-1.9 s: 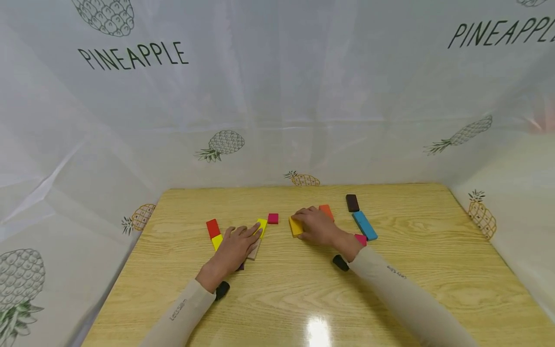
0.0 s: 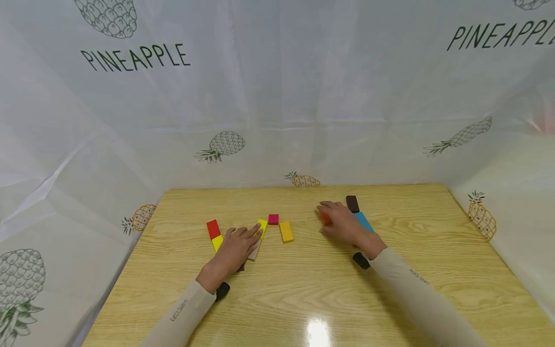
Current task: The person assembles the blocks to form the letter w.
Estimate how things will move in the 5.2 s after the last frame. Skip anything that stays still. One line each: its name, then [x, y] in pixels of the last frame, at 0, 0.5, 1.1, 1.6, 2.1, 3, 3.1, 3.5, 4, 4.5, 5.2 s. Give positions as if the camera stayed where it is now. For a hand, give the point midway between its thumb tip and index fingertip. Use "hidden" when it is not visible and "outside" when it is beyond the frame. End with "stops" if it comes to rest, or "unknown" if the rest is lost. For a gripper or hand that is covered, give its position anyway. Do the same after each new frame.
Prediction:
orange rectangular block: [326, 216] [326, 216] [326, 216] [321, 222] [315, 233] [299, 253] [297, 254] [294, 258] [291, 254] stops
right hand: [321, 220] [325, 218] [325, 218] [321, 226] [314, 236] [297, 256] [295, 258] [291, 263] [289, 260] [291, 259] [340, 246]

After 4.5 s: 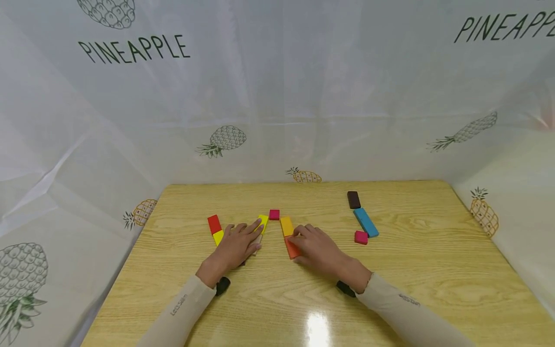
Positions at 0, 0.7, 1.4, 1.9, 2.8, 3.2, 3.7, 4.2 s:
pink square block: [361, 237] [361, 238] [362, 239] [362, 240] [329, 252] [312, 259] [307, 260] [307, 260]
left hand: [261, 240] [261, 240] [261, 239] [280, 239] [293, 243] stops
right hand: [292, 254] [341, 241] [360, 244] [361, 245] [331, 258] [312, 265] [308, 265] [333, 243]

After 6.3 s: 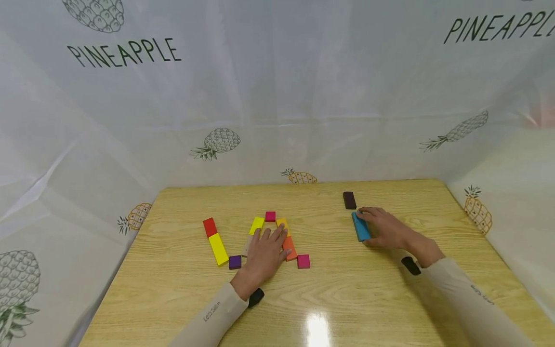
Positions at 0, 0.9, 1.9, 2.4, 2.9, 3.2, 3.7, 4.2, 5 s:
long blue block: [361, 227] [327, 239] [316, 241] stops
right hand: [364, 230] [329, 242] [317, 245] [316, 245] [343, 219] [353, 213] [356, 207] [352, 203] [345, 209]

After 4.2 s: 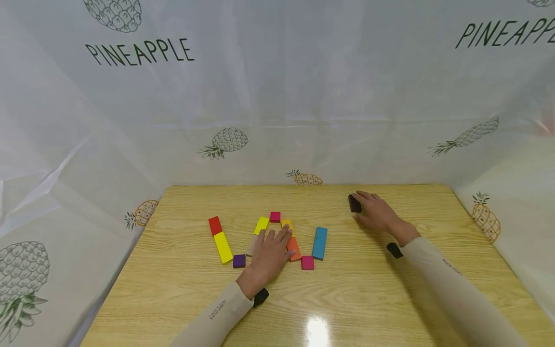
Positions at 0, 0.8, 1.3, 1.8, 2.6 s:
dark brown block: [355, 203] [347, 209] [330, 216] [322, 217] [322, 219]
right hand: [358, 206] [351, 212] [333, 219] [325, 219] [325, 222]

